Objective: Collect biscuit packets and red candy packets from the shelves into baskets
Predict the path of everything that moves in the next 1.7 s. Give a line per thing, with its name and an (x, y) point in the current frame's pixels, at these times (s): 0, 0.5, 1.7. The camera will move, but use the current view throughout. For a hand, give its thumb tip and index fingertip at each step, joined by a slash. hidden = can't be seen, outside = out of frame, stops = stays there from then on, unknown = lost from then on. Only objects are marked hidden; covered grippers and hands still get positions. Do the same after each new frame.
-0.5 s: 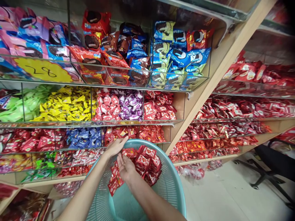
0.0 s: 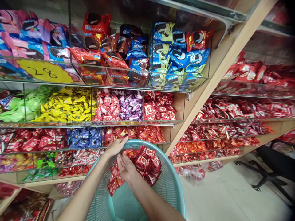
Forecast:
right hand: (125, 155)/(123, 154) (121, 154)/(118, 153) (134, 153)/(134, 153)

